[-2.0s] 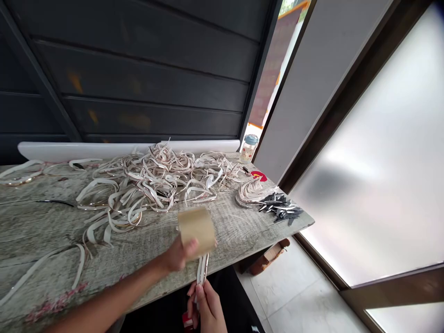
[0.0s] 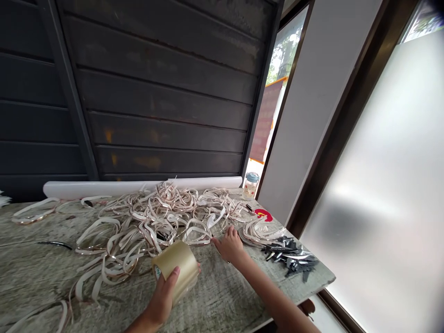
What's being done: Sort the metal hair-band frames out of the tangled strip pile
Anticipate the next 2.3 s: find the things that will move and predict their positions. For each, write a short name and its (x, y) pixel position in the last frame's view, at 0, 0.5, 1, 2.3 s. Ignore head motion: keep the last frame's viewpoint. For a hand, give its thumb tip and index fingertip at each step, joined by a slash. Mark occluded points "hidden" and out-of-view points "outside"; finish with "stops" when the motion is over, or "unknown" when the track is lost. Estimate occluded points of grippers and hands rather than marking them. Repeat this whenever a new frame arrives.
pair of dark metal band strips: hidden (222, 243) (219, 239) (213, 254)
right hand: (215, 238)/(226, 229) (218, 255)/(225, 242) (216, 246)/(219, 233) (205, 292)/(207, 265)

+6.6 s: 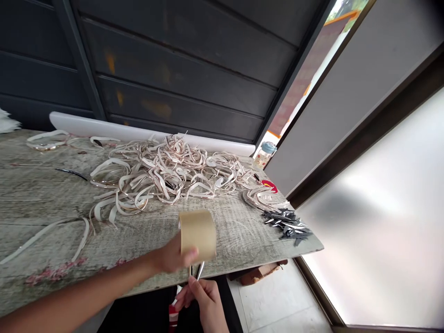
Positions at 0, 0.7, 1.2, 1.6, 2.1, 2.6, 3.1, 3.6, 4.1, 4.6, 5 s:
roll of clear packing tape: (197, 235) (181, 211) (185, 217) (185, 219) stops
pair of dark metal band strips: (197, 273) (287, 222) hidden hidden hidden hidden hidden hidden hidden hidden hidden
left hand: (198, 246)/(208, 251) (181, 200)/(197, 200) (186, 206)/(198, 213) (186, 213)/(196, 223) (187, 213)/(200, 223) (189, 215)/(201, 226) (190, 216)/(202, 225) (191, 216)/(203, 226) (191, 217)/(203, 225) (192, 218)/(203, 226) (190, 219)/(199, 226)
right hand: (192, 274)/(178, 302) (294, 215)/(287, 222) (232, 198)/(225, 204) (197, 193)/(195, 194) (188, 185)/(186, 178) (190, 183)/(190, 177) (178, 189)/(176, 187) unknown

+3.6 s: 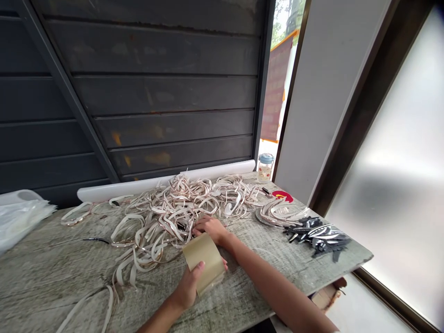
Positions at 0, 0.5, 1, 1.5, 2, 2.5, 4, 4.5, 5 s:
roll of clear packing tape: (204, 263) (204, 263) (204, 263) (204, 262) (204, 263) (200, 260) (235, 286) (234, 285) (235, 281)
pair of dark curved metal band strips: hidden hidden (203, 227) (203, 225) (203, 227) (235, 275) hidden hidden hidden
left hand: (205, 258)/(222, 265) (206, 259)/(222, 263) (206, 260)/(222, 264) (206, 261)/(219, 265) (206, 263)/(222, 272) (201, 256)/(217, 261) (257, 329)/(266, 318) (258, 324)/(260, 315) (253, 321)/(251, 309)

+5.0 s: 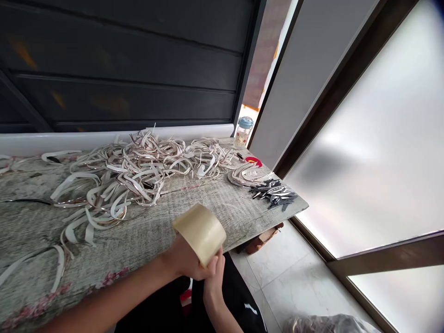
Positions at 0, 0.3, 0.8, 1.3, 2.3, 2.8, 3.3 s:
roll of clear packing tape: (200, 233) (186, 218) (184, 216) (163, 214) (164, 204) (169, 207) hidden
pair of dark curved metal band strips: hidden (208, 244) (209, 247) (195, 245) (196, 242) (273, 191) hidden
left hand: (213, 259)/(212, 251) (192, 220)/(198, 218) (189, 213)/(198, 212) (182, 227)/(193, 212) (162, 198)/(176, 194) (171, 202)/(179, 195) unknown
right hand: (218, 243)/(206, 258) (219, 252)/(197, 288) (209, 263)/(206, 245) (198, 273)/(191, 265) (215, 263)/(200, 260) (285, 195)/(274, 189) (229, 196)/(220, 192)

